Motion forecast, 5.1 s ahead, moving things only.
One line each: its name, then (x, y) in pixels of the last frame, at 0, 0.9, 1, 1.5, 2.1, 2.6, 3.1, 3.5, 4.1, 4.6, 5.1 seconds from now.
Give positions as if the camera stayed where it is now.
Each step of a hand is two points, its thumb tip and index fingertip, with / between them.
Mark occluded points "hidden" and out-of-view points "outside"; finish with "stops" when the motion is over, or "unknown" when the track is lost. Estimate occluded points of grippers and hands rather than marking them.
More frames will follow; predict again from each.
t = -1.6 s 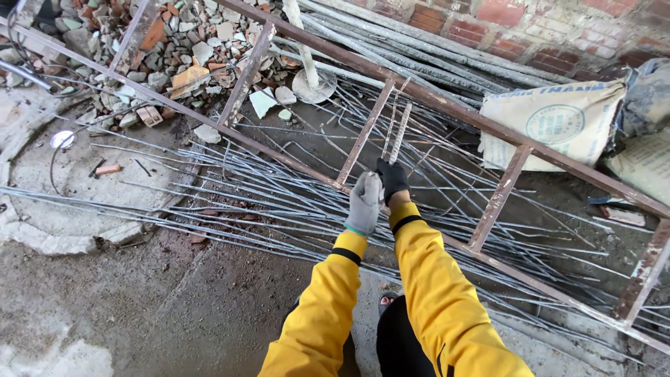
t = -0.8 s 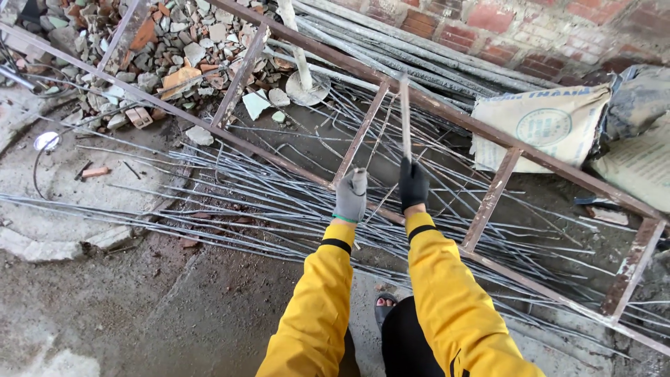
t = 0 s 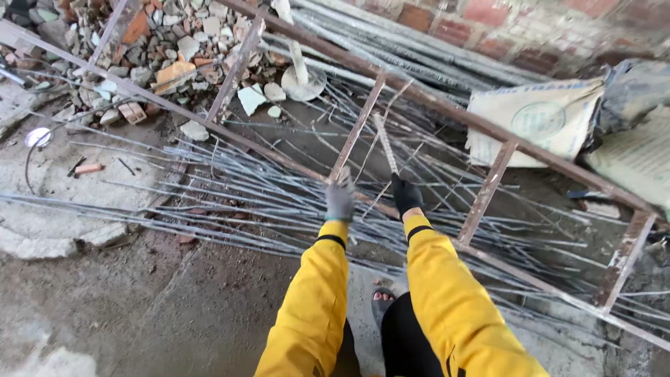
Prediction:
thick ribbed rebar tool: (386, 146) (393, 128) (387, 143) (377, 144) (382, 137) (377, 147) (370, 121) (387, 103) (401, 100) (393, 107) (387, 137)
thin rod with a bent end: (374, 141) (371, 137) (376, 143) (371, 141) (370, 140) (369, 132) (367, 122) (364, 130) (377, 130) (369, 134) (377, 135)
left hand: (355, 183)/(357, 172) (353, 173)/(352, 165) (347, 175)/(347, 167) (339, 157)/(342, 156) (308, 180)/(306, 187) (319, 154)/(331, 165) (339, 156)/(342, 163) (340, 157)/(340, 162) (345, 156)/(351, 166) (342, 161)/(346, 171) (354, 169)/(355, 172)
right hand: (391, 183)/(395, 182) (396, 162)/(395, 170) (389, 172)/(392, 178) (384, 173)/(390, 185) (386, 168)/(390, 182) (386, 175)/(394, 177) (385, 168)/(387, 161) (392, 154)/(389, 162) (397, 152)/(391, 163) (396, 157)/(391, 172) (398, 176)/(395, 170)

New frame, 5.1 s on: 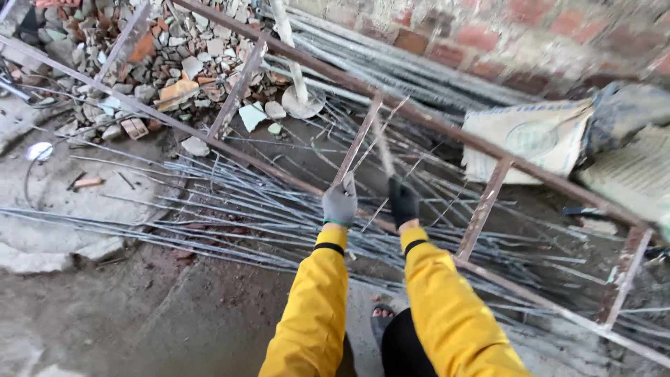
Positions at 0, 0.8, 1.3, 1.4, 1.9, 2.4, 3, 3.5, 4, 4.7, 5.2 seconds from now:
thick ribbed rebar tool: (382, 147) (406, 165) (362, 161) (368, 157) (400, 129) (353, 162) (364, 159) (373, 171) (376, 169) (376, 163) (384, 175)
thin rod with a bent end: (373, 145) (376, 140) (352, 121) (350, 122) (364, 145) (364, 143) (354, 149) (355, 156) (361, 152) (359, 144) (360, 150)
left hand: (350, 178)/(351, 181) (363, 181)/(362, 195) (361, 186)/(364, 196) (360, 187)/(362, 197) (375, 186)/(371, 201) (379, 196)/(373, 205) (354, 192)/(353, 193) (352, 187)/(351, 201) (345, 180)/(349, 193) (343, 183)/(344, 189) (345, 184)/(347, 180)
right hand: (393, 184)/(390, 179) (379, 198)/(389, 197) (370, 179)/(369, 201) (371, 197)/(376, 186) (395, 168)/(390, 183) (377, 196)/(384, 198) (380, 193)/(383, 203) (381, 190)/(386, 204) (396, 205)/(397, 200) (391, 204)/(392, 187) (387, 212)/(390, 211)

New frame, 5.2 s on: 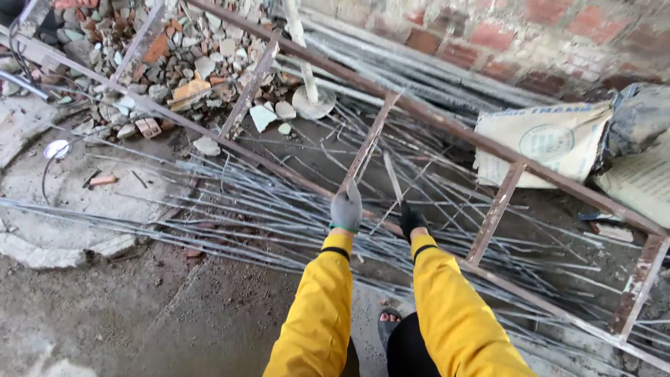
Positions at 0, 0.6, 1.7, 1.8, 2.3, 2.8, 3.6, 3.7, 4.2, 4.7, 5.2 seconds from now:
thick ribbed rebar tool: (394, 178) (381, 180) (412, 168) (402, 168) (387, 156) (396, 176) (463, 84) (465, 98) (468, 88) (466, 103) (419, 144)
thin rod with a bent end: (370, 153) (375, 149) (382, 155) (384, 153) (398, 142) (391, 141) (398, 148) (399, 147) (393, 149) (388, 148) (369, 157)
left hand: (354, 186)/(356, 182) (342, 185)/(353, 195) (322, 177)/(331, 196) (331, 182)/(332, 195) (392, 180)/(387, 190) (376, 186)/(376, 200) (403, 202)/(393, 210) (402, 200)/(393, 211) (408, 208)/(402, 213) (388, 192)/(384, 207) (325, 183)/(340, 199)
right hand: (396, 215)/(399, 214) (389, 214)/(398, 209) (402, 184)/(390, 203) (397, 182)/(388, 204) (378, 188)/(388, 195) (404, 186)/(421, 169) (444, 149)/(430, 162) (438, 159)/(430, 168) (438, 151)/(422, 166) (433, 162)/(432, 158) (412, 187)/(413, 181)

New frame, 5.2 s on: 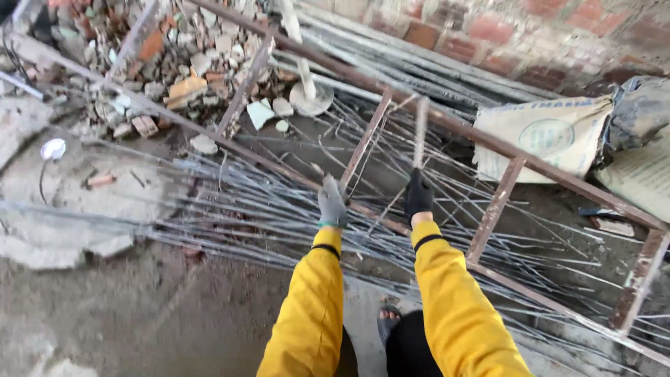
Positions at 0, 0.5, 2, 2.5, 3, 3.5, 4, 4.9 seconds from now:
thick ribbed rebar tool: (420, 134) (400, 150) (450, 160) (427, 232) (431, 234) (428, 240) (418, 239) (397, 124)
thin rod with a bent end: (370, 149) (378, 150) (368, 160) (353, 183) (382, 171) stops
thin straight rusty rod: (395, 200) (395, 200) (395, 200) (395, 200) (395, 200) (413, 190) (367, 212) (354, 130)
left hand: (326, 176)/(342, 192) (356, 184)/(359, 182) (299, 213)/(304, 218) (254, 233)/(261, 239) (318, 206)/(310, 196) (399, 222)/(392, 227) (341, 271)/(338, 274) (368, 183)/(370, 193)
right hand: (414, 178)/(414, 172) (399, 178)/(402, 193) (443, 198)/(440, 216) (430, 258)/(427, 276) (428, 261)/(425, 280) (426, 266)/(424, 284) (417, 265)/(415, 281) (395, 157)/(392, 175)

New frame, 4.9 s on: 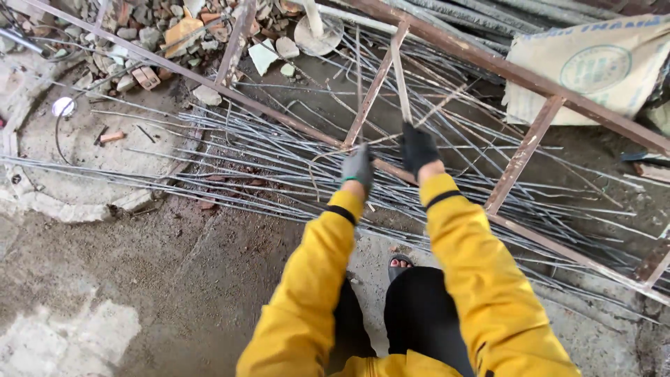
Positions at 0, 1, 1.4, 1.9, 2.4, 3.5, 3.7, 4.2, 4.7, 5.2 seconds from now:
thick ribbed rebar tool: (402, 84) (344, 92) (383, 56) (423, 47) (482, 50) (368, 64) (399, 58) (380, 72) (368, 80) (385, 83)
thin straight rusty rod: (359, 89) (323, 78) (332, 82) (333, 76) (313, 65) (356, 81) (309, 67) (351, 58) (348, 64) (354, 69)
left hand: (370, 154)/(373, 164) (335, 145)/(335, 135) (332, 132)/(330, 141) (347, 125)/(346, 141) (338, 128)/(336, 135) (346, 141)/(348, 136) (339, 133)/(337, 134) (343, 139)/(341, 145) (347, 134)/(348, 143) (353, 132)/(353, 142)
right hand: (400, 123)/(396, 143) (372, 144)/(364, 141) (383, 125)/(379, 138) (404, 120)/(397, 130) (414, 106)/(401, 134) (366, 125)/(367, 141) (385, 119)/(374, 139) (391, 120)/(389, 139) (381, 127)/(376, 136) (390, 139)/(390, 141)

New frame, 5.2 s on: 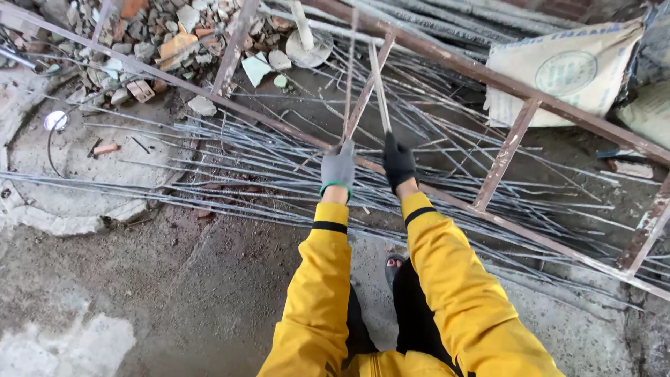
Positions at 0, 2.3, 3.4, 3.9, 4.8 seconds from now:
thick ribbed rebar tool: (380, 89) (400, 102) (417, 113) (385, 121) (397, 81)
thin straight rusty rod: (350, 75) (351, 115) (370, 129) (362, 129) (369, 110)
left hand: (351, 135)/(351, 145) (354, 170)/(352, 174) (358, 178)/(355, 186) (356, 167)/(354, 175) (365, 155)/(371, 169)
right hand: (385, 143)/(385, 145) (394, 137)/(395, 153) (404, 139)/(400, 155) (389, 146)/(395, 159) (401, 129)/(402, 145)

